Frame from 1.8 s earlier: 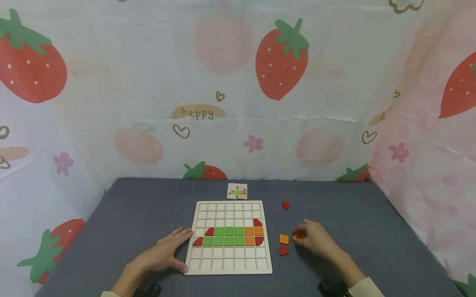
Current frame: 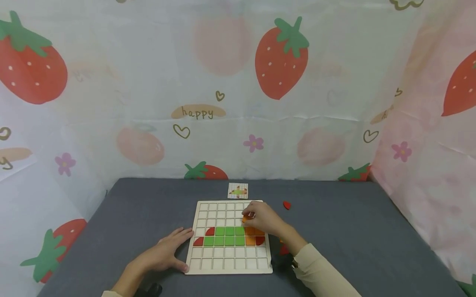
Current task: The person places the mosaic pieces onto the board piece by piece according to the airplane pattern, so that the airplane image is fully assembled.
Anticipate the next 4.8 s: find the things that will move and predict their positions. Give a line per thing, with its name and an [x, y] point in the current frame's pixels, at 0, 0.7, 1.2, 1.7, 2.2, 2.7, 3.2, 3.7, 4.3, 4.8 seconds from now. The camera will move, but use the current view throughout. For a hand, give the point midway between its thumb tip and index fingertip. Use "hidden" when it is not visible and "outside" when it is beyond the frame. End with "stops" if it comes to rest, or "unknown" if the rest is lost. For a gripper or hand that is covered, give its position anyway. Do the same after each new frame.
orange square tile: [247, 219] [232, 221] stops
right hand: [240, 215] [225, 218] [224, 218] [225, 219] [236, 209] [253, 204] [270, 200] [277, 199] [278, 202] [278, 202]

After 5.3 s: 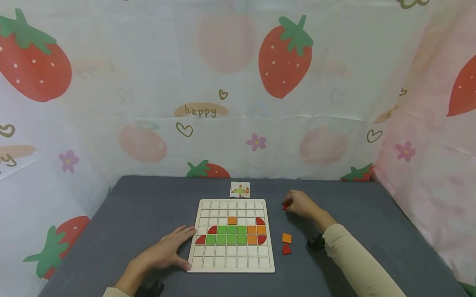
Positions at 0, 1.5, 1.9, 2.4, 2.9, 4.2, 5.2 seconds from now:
red quarter-circle tile: [286, 205] [276, 200] [266, 198] [252, 199] [244, 201] [232, 211] [233, 213]
right hand: [279, 203] [268, 198] [259, 197] [246, 197] [238, 200] [228, 208] [237, 205]

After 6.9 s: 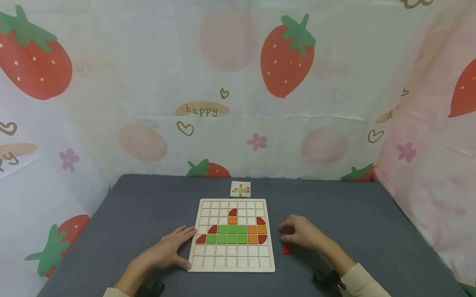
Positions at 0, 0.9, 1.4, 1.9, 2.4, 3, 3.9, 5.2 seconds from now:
orange square tile: [286, 238] [287, 236] [285, 234] [276, 233] [261, 233] [243, 236] [230, 243] [231, 249]
right hand: [275, 228] [278, 232] [276, 230] [267, 228] [253, 228] [236, 232] [224, 241] [226, 244]

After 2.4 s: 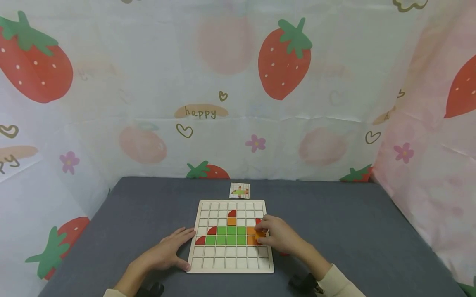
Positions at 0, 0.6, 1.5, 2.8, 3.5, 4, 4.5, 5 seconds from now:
orange square tile: [260, 234] [242, 237] [229, 244] [230, 250] stops
right hand: [252, 230] [235, 233] [224, 242] [225, 245] [244, 239] [263, 240] [270, 241] [273, 243]

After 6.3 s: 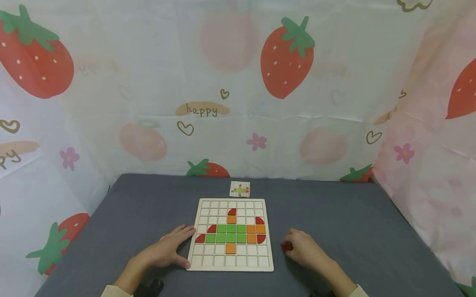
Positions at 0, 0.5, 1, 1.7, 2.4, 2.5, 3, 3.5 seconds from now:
red quarter-circle tile: [287, 247] [283, 245] [269, 243] [243, 249] [230, 257] stops
right hand: [279, 244] [274, 242] [261, 240] [238, 246] [227, 255] stops

